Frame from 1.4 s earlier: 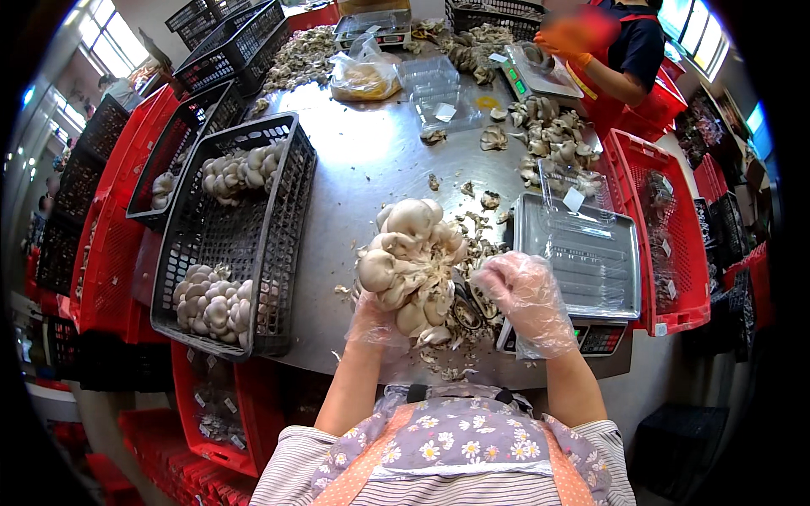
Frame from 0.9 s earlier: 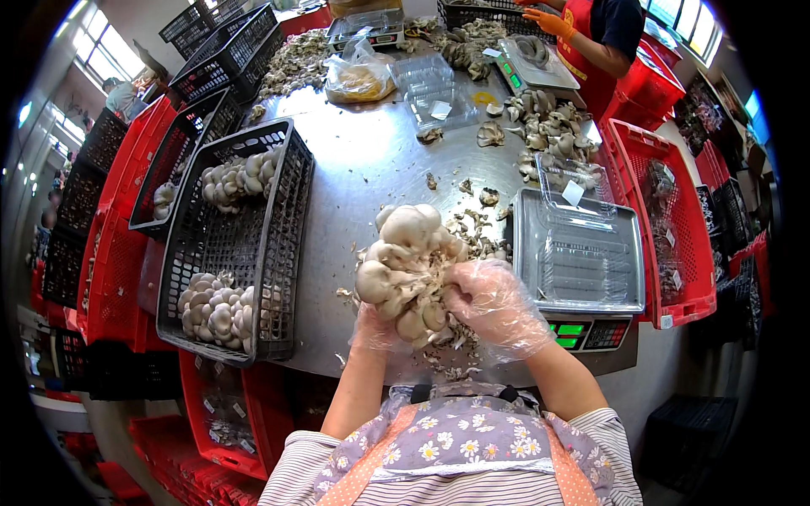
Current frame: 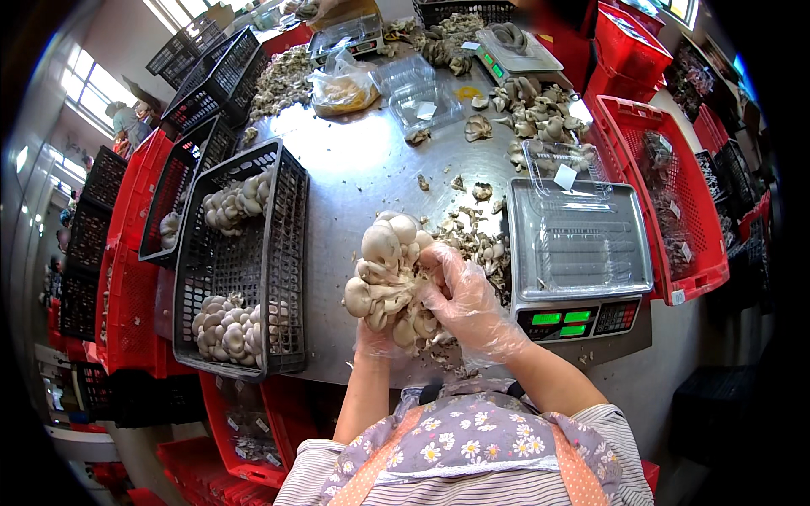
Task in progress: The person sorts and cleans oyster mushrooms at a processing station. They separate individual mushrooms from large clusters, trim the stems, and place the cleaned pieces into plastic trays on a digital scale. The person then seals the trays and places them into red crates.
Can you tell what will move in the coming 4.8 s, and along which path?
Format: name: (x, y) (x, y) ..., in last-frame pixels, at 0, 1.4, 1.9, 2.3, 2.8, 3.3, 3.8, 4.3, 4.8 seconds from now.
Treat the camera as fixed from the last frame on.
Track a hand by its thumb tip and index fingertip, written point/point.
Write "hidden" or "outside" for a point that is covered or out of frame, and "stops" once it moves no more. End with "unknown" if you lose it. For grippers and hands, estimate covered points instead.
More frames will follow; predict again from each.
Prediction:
left hand: (404, 284)/(404, 253) (394, 276)/(393, 253) (402, 282)/(395, 253) (413, 283)/(412, 255) (397, 285)/(392, 261) (412, 293)/(396, 259) (402, 283)/(397, 265) (412, 260)/(405, 260) (397, 281)/(395, 258)
right hand: (422, 288)/(426, 259) (431, 282)/(425, 265) (447, 311)/(441, 302) (471, 297)/(464, 281) (436, 290)/(433, 285) (451, 306)/(463, 297) (460, 308)/(459, 288) (479, 279)/(478, 268) (493, 285)/(499, 280)

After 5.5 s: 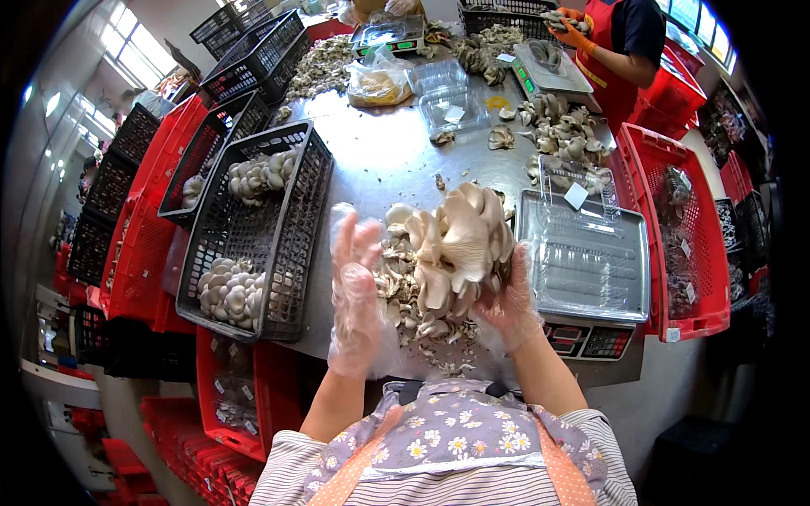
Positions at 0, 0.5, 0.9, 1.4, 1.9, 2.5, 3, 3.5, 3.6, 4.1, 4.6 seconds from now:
large oyster mushroom cluster: (461, 250) (489, 253) (615, 229) (619, 245) (630, 280) stops
left hand: (388, 276)/(377, 219) (393, 253)/(415, 241) (521, 298)/(508, 291) (508, 269)/(505, 276) (495, 260)/(492, 270) (485, 254)/(483, 266) (530, 265)/(529, 243) (526, 306)/(536, 298) (527, 311)/(539, 295) (503, 307)/(505, 290) (492, 199)/(474, 198)
right hand: (523, 242)/(472, 226) (550, 236)/(496, 229) (655, 202)/(621, 200) (651, 217)/(620, 213) (647, 256)/(628, 257) (662, 268)/(658, 262) (679, 256)/(667, 256) (671, 263)/(662, 260) (672, 262)/(663, 259) (683, 267)/(674, 265) (680, 245)/(671, 240)

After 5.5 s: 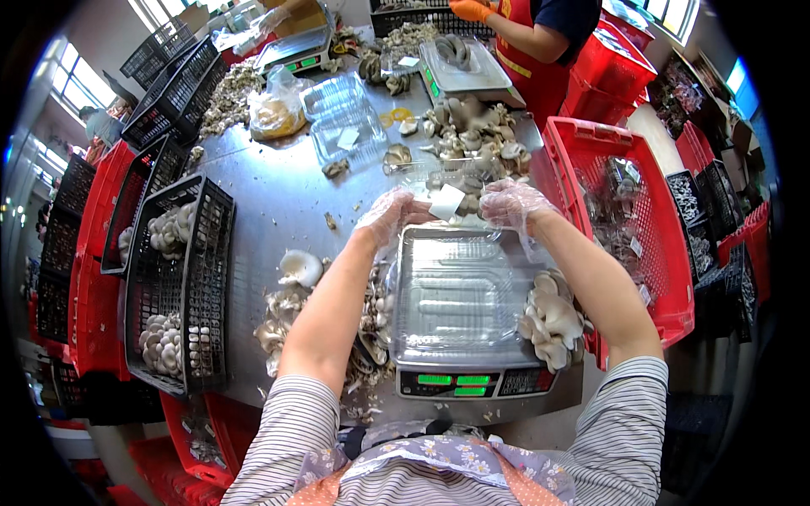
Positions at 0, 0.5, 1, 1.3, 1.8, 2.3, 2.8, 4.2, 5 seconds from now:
large oyster mushroom cluster: (552, 320) (552, 320) (552, 320) (552, 320) (552, 320) (562, 322) (573, 391) (398, 357) (331, 345)
left hand: (414, 194)/(429, 203) (398, 217)/(408, 198) (411, 218)/(372, 199) (484, 359)/(484, 318) (552, 386)/(525, 353) (576, 367)/(552, 322) (483, 357)/(538, 330) (363, 396)/(378, 325) (320, 357)/(346, 330)
right hand: (480, 200)/(482, 190) (508, 204)/(516, 194) (588, 279)/(580, 272) (615, 276)/(600, 271) (588, 285)/(579, 271) (586, 292)/(577, 278) (647, 419)/(633, 346) (451, 358)/(466, 325) (361, 387)/(375, 336)

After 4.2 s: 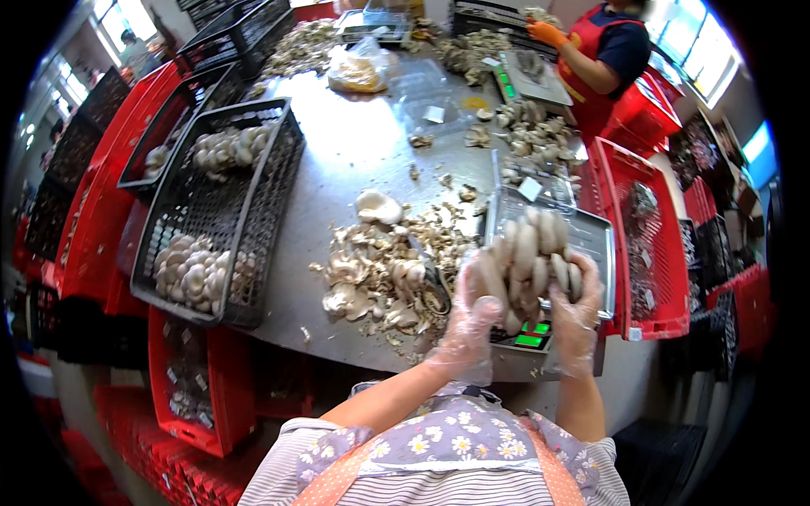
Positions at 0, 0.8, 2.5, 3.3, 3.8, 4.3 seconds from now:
large oyster mushroom cluster: (526, 266) (468, 250) (446, 235) (439, 245) (440, 248) (441, 255)
left hand: (492, 302)/(476, 257) (431, 274)/(452, 255) (454, 279)/(435, 234) (437, 270)/(446, 262) (434, 264)/(447, 255) (394, 265)/(429, 245)
right hand: (548, 284)/(565, 254) (485, 297)/(509, 246) (473, 264)/(491, 223) (471, 267)/(479, 245) (481, 265)/(484, 247) (503, 251)/(497, 238)

